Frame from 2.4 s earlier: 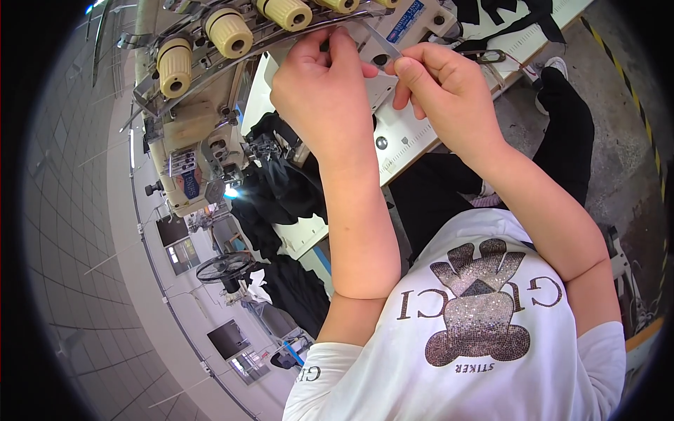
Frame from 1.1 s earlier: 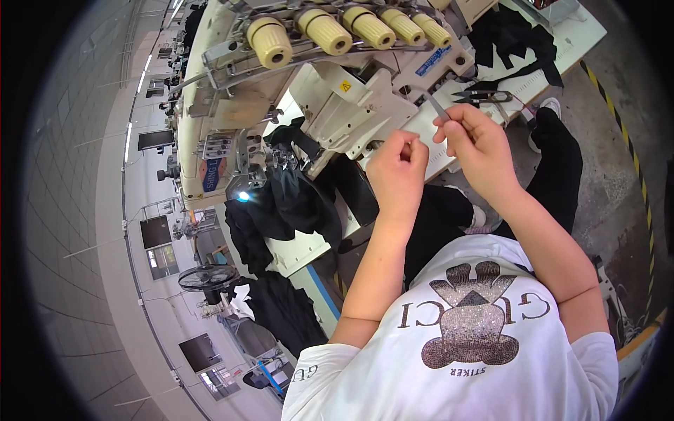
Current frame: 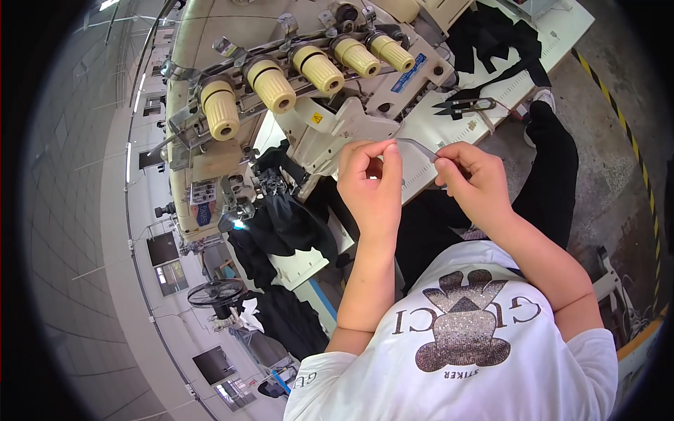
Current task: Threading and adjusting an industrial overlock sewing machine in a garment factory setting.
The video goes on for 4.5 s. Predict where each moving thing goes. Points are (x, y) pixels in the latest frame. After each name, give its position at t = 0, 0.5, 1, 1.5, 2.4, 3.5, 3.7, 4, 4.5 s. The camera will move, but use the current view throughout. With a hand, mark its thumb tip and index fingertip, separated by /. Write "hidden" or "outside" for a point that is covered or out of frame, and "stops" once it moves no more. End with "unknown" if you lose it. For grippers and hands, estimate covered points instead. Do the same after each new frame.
curved metal tweezers: (435, 159) (447, 149) (466, 133) (433, 125) (404, 114) (403, 122) (400, 127) (402, 128) (406, 130)
cream hinged sewing machine cover: (337, 131) (339, 131) (341, 170) (403, 176) (403, 184) stops
right hand: (439, 163)/(437, 163) (450, 150)/(445, 154) (469, 136)/(462, 141) (434, 128)/(429, 130) (408, 120)/(414, 118) (407, 127)/(414, 128) (404, 133)/(412, 134) unknown

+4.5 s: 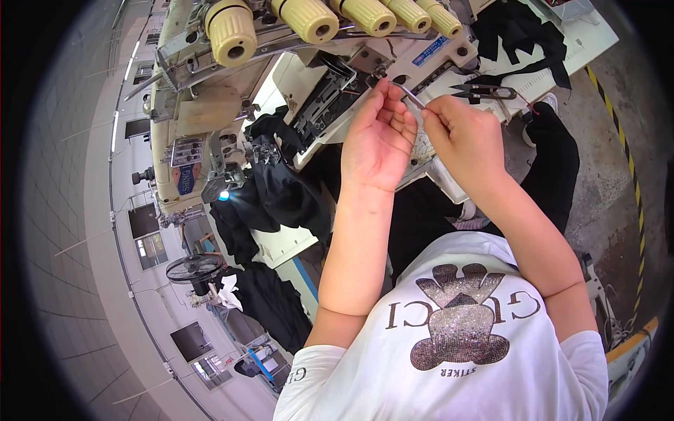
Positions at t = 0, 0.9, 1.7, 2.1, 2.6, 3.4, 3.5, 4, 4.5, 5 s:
curved metal tweezers: (423, 107) (411, 110) (415, 123) (418, 128) (414, 127) (422, 138) (426, 136) (415, 128) (421, 132) (441, 103)
left hand: (377, 93)/(385, 82) (369, 93)/(375, 82) (367, 89)/(378, 79) (365, 90)/(375, 80) (363, 90)/(376, 83) (358, 93)/(364, 91) (358, 102)/(363, 98) (363, 115)/(368, 114) (378, 125)/(379, 127) (367, 102)/(355, 97)
right hand: (427, 114)/(435, 116) (414, 112)/(415, 115) (411, 111)/(403, 123) (412, 110)/(404, 121) (406, 111)/(396, 120) (425, 147)/(422, 153) (429, 143)/(425, 147) (418, 134)/(417, 132) (403, 130)/(392, 110) (421, 103)/(424, 96)

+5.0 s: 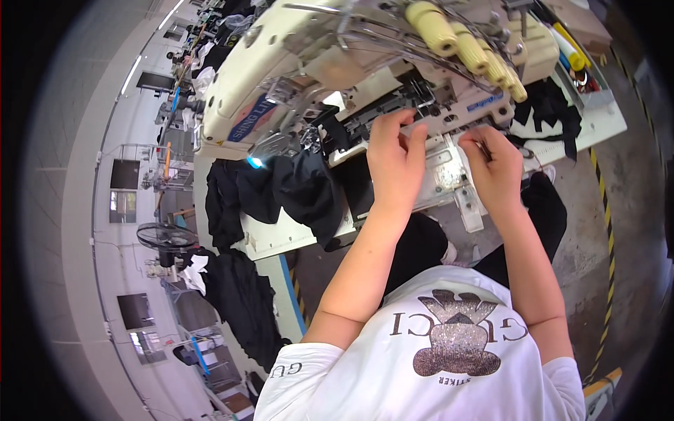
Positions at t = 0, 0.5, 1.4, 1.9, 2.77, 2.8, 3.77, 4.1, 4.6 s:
curved metal tweezers: (480, 146) (490, 146) (477, 143) (464, 134) (464, 134) (464, 134) (475, 165) (452, 165) (442, 177)
left hand: (424, 127)/(414, 119) (427, 109)/(425, 123) (394, 111)/(416, 139) (422, 134)/(421, 127) (437, 131)/(437, 123) (437, 131)/(438, 123) (435, 126)/(436, 125) (431, 124)/(429, 121) (425, 126)/(428, 124)
right hand: (465, 142)/(468, 137) (469, 144)/(472, 140) (460, 131)/(464, 123) (460, 130)/(453, 118) (460, 129)/(449, 115) (460, 128)/(448, 114) (475, 150)/(459, 153) (449, 163)/(436, 174) (438, 157)/(424, 166)

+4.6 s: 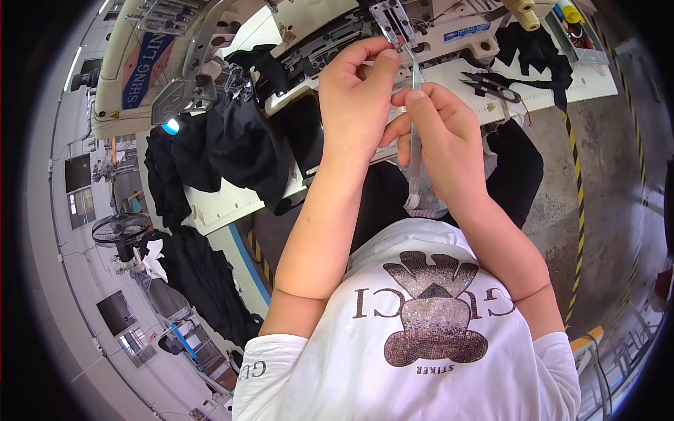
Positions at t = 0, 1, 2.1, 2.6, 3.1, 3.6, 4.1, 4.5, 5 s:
curved metal tweezers: (416, 118) (413, 109) (414, 111) (415, 113) (432, 123) (445, 126) (469, 130) (478, 98) (470, 37)
left hand: (390, 53)/(393, 52) (391, 52)/(392, 49) (389, 50)/(390, 47) (390, 46)/(390, 45) (379, 49)/(376, 48) (370, 55)/(383, 57) (360, 73)/(370, 73) (365, 89)/(358, 87) (354, 84)/(348, 86)
right hand: (411, 92)/(390, 104) (406, 89)/(392, 103) (409, 88)/(390, 105) (409, 90)/(392, 106) (426, 107)/(408, 119) (443, 114)/(422, 123) (468, 118)/(449, 119) (469, 99)/(455, 96) (420, 29)/(437, 27)

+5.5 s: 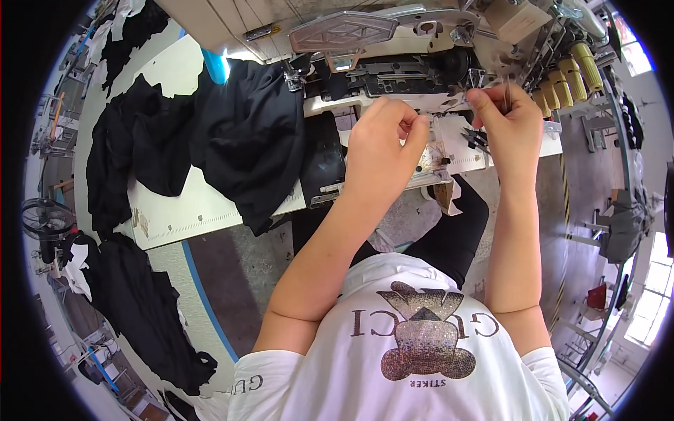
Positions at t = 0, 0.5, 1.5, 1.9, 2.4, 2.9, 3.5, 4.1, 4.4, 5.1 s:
curved metal tweezers: (508, 99) (486, 104) (473, 117) (480, 140) (459, 201) (478, 184) (483, 183) (478, 144) (470, 119) (458, 118)
left hand: (423, 121)/(414, 125) (431, 118)/(424, 127) (411, 93)/(411, 110) (334, 79)/(330, 98) (431, 188)/(436, 184) (426, 161)/(423, 153) (442, 155)/(442, 149) (431, 158)/(433, 153) (443, 146)/(447, 142) (440, 147)/(441, 142)
right hand: (470, 93)/(479, 103) (454, 94)/(467, 109) (453, 104)/(461, 118) (466, 130)/(463, 138) (444, 194)/(446, 171) (453, 177)/(457, 172) (455, 177)/(460, 172) (483, 150)/(474, 139) (471, 126)/(470, 124) (461, 124)/(459, 130)

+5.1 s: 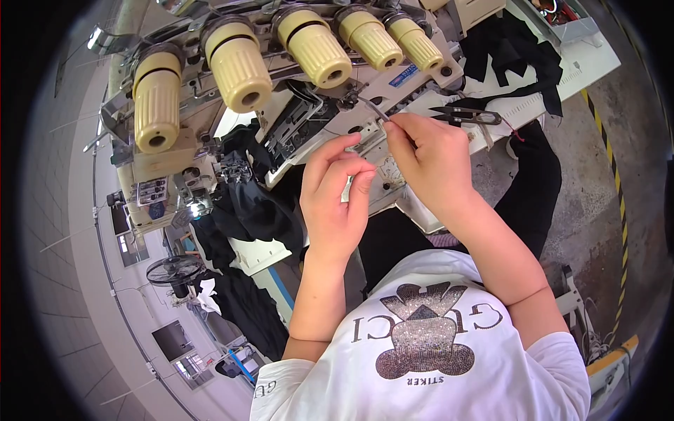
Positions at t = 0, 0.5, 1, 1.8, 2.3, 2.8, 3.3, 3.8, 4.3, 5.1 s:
curved metal tweezers: (385, 119) (374, 126) (396, 139) (392, 175) (330, 229) (326, 221) (350, 132) (356, 129) (384, 150) (384, 112)
left hand: (371, 169)/(366, 167) (363, 174)/(358, 173) (304, 262)/(317, 257) (310, 249)/(299, 251) (304, 215)/(293, 215) (306, 215)/(287, 205) (307, 205)/(301, 195) (306, 183)/(304, 176) (325, 129)/(319, 114) (339, 146)/(346, 117)
right hand: (391, 126)/(398, 131) (377, 135)/(389, 142) (398, 151)/(406, 142) (396, 189)/(397, 172) (352, 234)/(336, 232) (347, 231)/(330, 225) (367, 143)/(370, 149) (367, 136)/(374, 135) (393, 157)/(401, 159) (405, 126)/(397, 120)

